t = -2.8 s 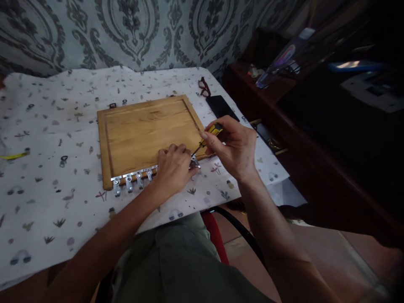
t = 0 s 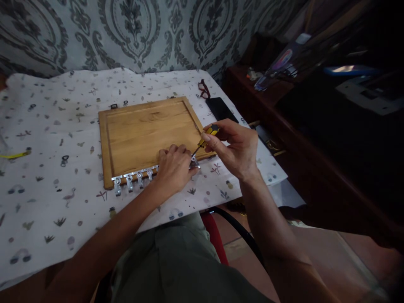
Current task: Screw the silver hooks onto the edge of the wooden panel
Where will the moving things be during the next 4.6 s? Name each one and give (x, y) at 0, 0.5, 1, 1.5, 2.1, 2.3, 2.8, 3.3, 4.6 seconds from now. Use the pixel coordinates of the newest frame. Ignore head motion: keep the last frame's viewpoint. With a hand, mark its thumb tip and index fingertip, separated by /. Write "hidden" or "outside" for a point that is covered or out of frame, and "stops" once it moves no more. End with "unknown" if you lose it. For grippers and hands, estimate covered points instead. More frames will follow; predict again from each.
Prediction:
yellow and black screwdriver: (206, 139) (214, 139) (211, 140) (209, 141) (209, 141) (210, 141) (226, 141) (219, 140) (212, 142)
right hand: (198, 138)/(204, 135) (216, 132)/(215, 129) (207, 136)/(209, 132) (203, 139)/(204, 135) (200, 136)/(210, 141) (206, 134)/(210, 138) (229, 132)/(228, 132) (220, 133)/(218, 133) (205, 140)/(210, 139)

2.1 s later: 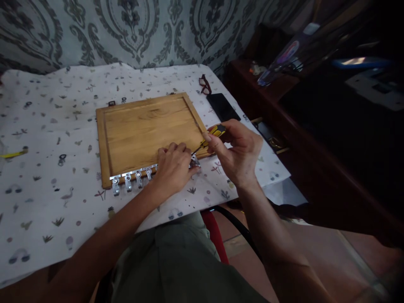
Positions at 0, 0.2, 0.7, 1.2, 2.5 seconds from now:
yellow and black screwdriver: (209, 140) (211, 139) (227, 139) (220, 138) (213, 140)
right hand: (200, 134)/(210, 139) (206, 132)/(211, 136) (230, 129)/(229, 130) (221, 131)/(218, 131) (205, 138)/(211, 138)

